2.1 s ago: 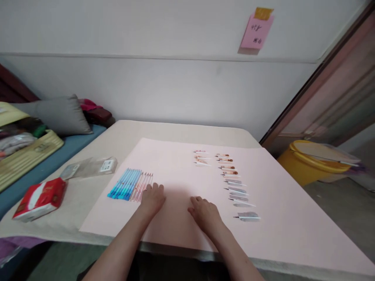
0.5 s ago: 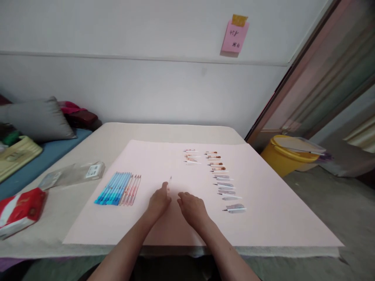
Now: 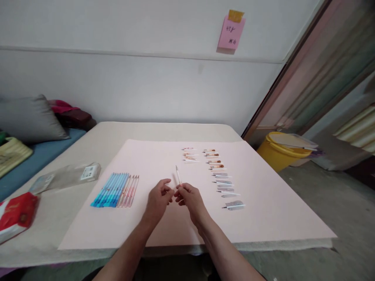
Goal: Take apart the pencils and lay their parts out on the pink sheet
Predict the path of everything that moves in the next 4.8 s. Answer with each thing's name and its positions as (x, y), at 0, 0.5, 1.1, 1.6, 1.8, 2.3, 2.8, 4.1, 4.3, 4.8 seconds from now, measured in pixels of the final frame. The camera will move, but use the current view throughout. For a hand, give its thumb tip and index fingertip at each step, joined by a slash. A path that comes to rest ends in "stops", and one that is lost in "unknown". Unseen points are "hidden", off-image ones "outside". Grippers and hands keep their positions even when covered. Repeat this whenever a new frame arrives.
pink pencil: (179, 178) (166, 191) (167, 190) (168, 190) (168, 192) (167, 190) (167, 192) (166, 193) (168, 192) (171, 187)
left hand: (174, 191)/(171, 181) (166, 185)/(166, 183) (164, 187)/(164, 179) (165, 185)/(164, 178) (166, 185)/(164, 179) (165, 186)/(163, 178) (164, 184)/(162, 178) (163, 184)/(163, 180) (165, 187)/(165, 183) (157, 181)/(155, 181)
right hand: (178, 187)/(176, 191) (169, 193)/(169, 203) (172, 195)/(175, 205) (172, 195)/(175, 206) (172, 195)/(175, 206) (172, 195)/(175, 205) (172, 197)/(174, 205) (172, 197)/(174, 205) (172, 197)/(173, 203) (182, 188)/(185, 187)

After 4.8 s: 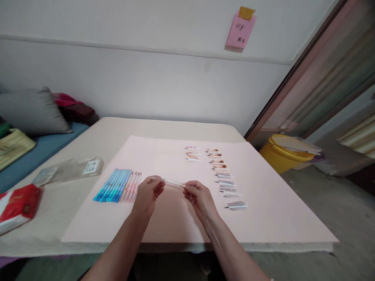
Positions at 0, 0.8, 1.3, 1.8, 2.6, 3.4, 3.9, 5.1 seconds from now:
pink pencil: (176, 184) (181, 181) (178, 187) (175, 187) (175, 191) (176, 190) (178, 189) (191, 165)
left hand: (161, 178)/(160, 178) (161, 179)/(161, 180) (172, 185)/(172, 185) (165, 182)/(163, 183) (180, 192)/(179, 191) (177, 188)/(176, 189) (176, 187)/(174, 188) (162, 179)/(161, 178)
right hand: (187, 186)/(189, 185) (192, 183)/(194, 183) (186, 188)/(186, 188) (185, 189)/(185, 188) (180, 191)/(178, 190) (177, 192)/(175, 188) (178, 191)/(179, 187) (194, 166)/(194, 164)

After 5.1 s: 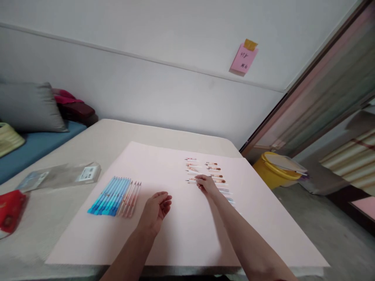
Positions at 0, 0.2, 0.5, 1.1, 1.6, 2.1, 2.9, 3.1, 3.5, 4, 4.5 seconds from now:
pink pencil: (136, 199) (136, 199) (136, 199) (136, 199) (136, 199) (136, 199) (136, 199) (136, 199) (139, 190) (150, 189) (173, 194)
left hand: (168, 194)/(166, 193) (168, 195)/(167, 194) (168, 195)/(166, 194) (168, 195)/(166, 193) (168, 195)/(166, 194) (168, 196)/(166, 194) (167, 197)/(165, 195) (171, 199)/(171, 198) (160, 210)/(158, 199) (152, 203)/(155, 199) (184, 204)/(181, 194)
right hand: (197, 180)/(196, 178) (197, 180)/(197, 176) (200, 184)/(199, 180) (196, 182)/(199, 174) (196, 184)/(197, 174) (197, 183)/(193, 178) (177, 213)/(176, 208) (179, 223)/(178, 220) (183, 223)/(183, 221) (184, 224)/(183, 221) (185, 208)/(182, 204)

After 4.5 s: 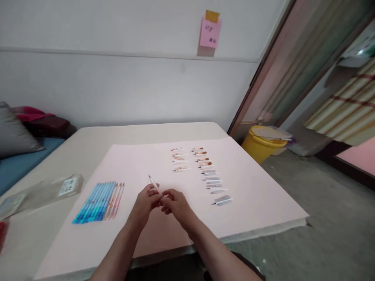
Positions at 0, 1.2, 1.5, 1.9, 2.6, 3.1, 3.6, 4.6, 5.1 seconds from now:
pink pencil: (156, 187) (153, 194) (153, 191) (152, 194) (152, 195) (153, 195) (154, 194) (156, 190) (160, 189)
left hand: (162, 195)/(160, 186) (148, 188)/(146, 188) (147, 189)/(145, 184) (146, 188)/(144, 183) (142, 185)/(145, 186) stops
right hand: (163, 198)/(161, 195) (161, 200)/(166, 208) (162, 199)/(166, 207) (160, 201)/(165, 209) (160, 202)/(164, 209) (160, 201)/(164, 208) (164, 197)/(164, 201) (169, 191)/(168, 193) (171, 188)/(169, 186)

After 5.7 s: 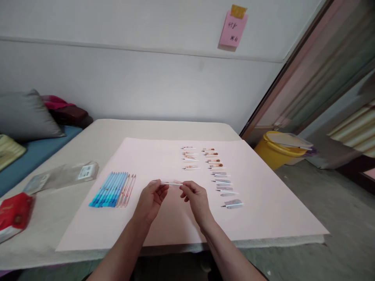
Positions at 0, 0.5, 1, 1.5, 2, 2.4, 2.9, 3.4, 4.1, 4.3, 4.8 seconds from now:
pink pencil: (174, 183) (186, 176) (175, 184) (176, 182) (172, 189) (172, 189) (171, 188) (194, 178) (192, 174) stops
left hand: (161, 181)/(160, 182) (156, 180)/(156, 180) (167, 185)/(168, 185) (168, 186)/(168, 187) (174, 190)/(173, 193) (174, 191)/(172, 192) (174, 190)/(172, 192) (162, 184)/(160, 184) stops
right hand: (183, 186)/(181, 187) (197, 178)/(194, 179) (182, 186)/(180, 187) (184, 184)/(180, 180) (177, 190)/(174, 188) (175, 191)/(174, 190) (175, 191)/(174, 188) (196, 179)/(194, 178) (195, 176)/(194, 173) (195, 180)/(192, 174) (195, 178)/(191, 174)

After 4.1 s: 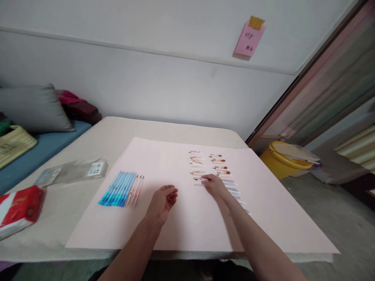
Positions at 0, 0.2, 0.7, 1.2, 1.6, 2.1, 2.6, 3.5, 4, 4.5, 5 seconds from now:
pink pencil: (139, 191) (139, 191) (139, 191) (139, 191) (139, 191) (142, 182) (153, 182) (176, 190) (176, 192) (175, 196) (178, 194)
left hand: (175, 188)/(173, 187) (175, 188)/(173, 187) (174, 187)/(173, 187) (173, 188)/(172, 187) (174, 188)/(174, 188) (158, 198)/(155, 190) (156, 193)/(158, 192) (179, 187)/(179, 184) (178, 188)/(178, 187) (178, 187)/(176, 194) (178, 186)/(176, 186)
right hand: (204, 182)/(202, 178) (204, 186)/(201, 180) (204, 184)/(200, 180) (177, 211)/(174, 204) (185, 213)/(184, 210) (188, 212)/(187, 211) (189, 213)/(188, 211) (193, 197)/(188, 203) (187, 200)/(185, 208) (185, 203)/(185, 209) (188, 200)/(191, 211)

